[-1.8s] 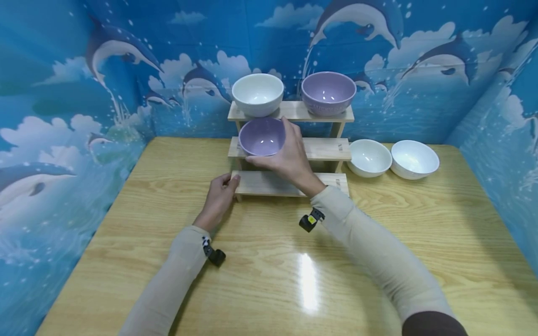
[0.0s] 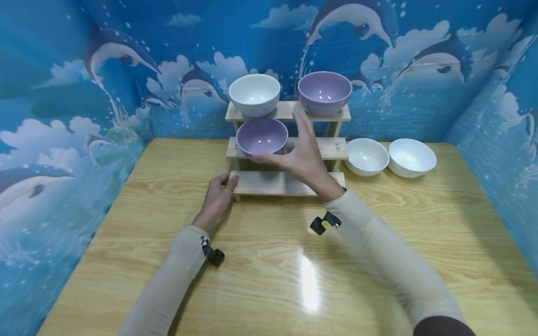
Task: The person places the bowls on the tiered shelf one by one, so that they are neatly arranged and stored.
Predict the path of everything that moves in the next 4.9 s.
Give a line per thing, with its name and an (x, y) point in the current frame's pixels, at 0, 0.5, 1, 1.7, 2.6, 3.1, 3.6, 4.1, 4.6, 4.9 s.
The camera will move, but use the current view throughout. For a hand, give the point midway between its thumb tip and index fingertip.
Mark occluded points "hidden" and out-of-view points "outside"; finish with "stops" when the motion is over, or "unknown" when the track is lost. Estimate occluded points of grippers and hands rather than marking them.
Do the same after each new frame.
right hand: (275, 131) (290, 143) (332, 147) (409, 136) (425, 149) (415, 160) (413, 156) stops

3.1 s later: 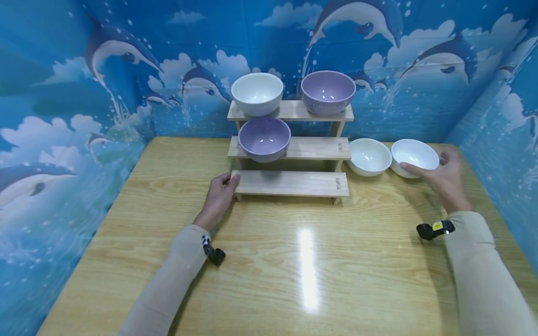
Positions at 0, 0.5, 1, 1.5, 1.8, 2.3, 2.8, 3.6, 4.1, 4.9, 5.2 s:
bright white bowl: (414, 158) (414, 157) (414, 157) (414, 156) (416, 157) (425, 156) (438, 151) (439, 141) (427, 139) (395, 145) (384, 145)
right hand: (418, 160) (416, 156) (413, 156) (412, 155) (415, 156) (424, 155) (440, 150) (443, 141) (429, 141) (395, 145) (385, 145)

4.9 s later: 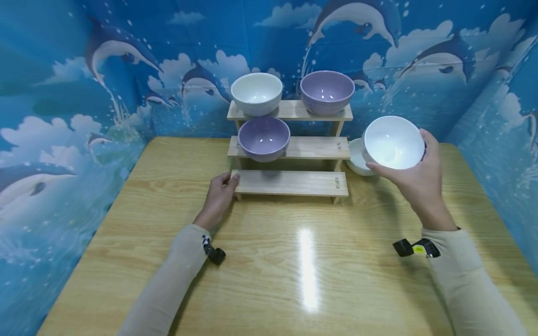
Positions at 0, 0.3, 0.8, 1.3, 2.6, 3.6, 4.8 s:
bright white bowl: (393, 144) (382, 144) (364, 145) (351, 145) hidden (326, 140) (325, 141)
right hand: (394, 145) (383, 144) (366, 147) (353, 146) unknown

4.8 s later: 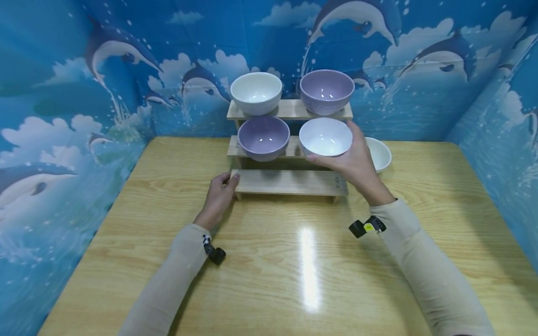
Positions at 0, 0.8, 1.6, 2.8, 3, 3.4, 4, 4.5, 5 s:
off-white bowl: (378, 155) (378, 155) (378, 155) (378, 155) (378, 155) (378, 155) (367, 153) (369, 153) (372, 156)
right hand: (327, 135) (363, 136) (394, 143) unknown

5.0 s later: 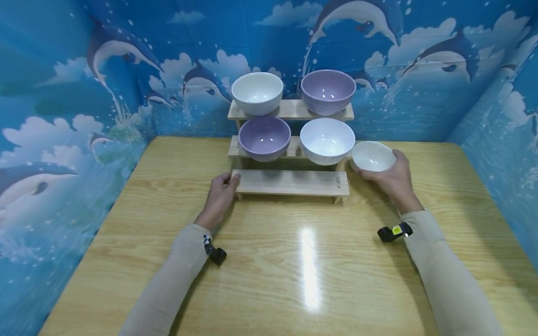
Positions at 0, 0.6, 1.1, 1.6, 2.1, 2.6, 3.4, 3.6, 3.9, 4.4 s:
off-white bowl: (373, 158) (388, 168) (387, 179) (381, 184) (365, 191) (348, 192) (322, 191) (317, 190) (311, 189) (305, 187)
right hand: (375, 159) (390, 169) (391, 179) (385, 185) (369, 191) (352, 193) (326, 192) (320, 192) (312, 191) (307, 189)

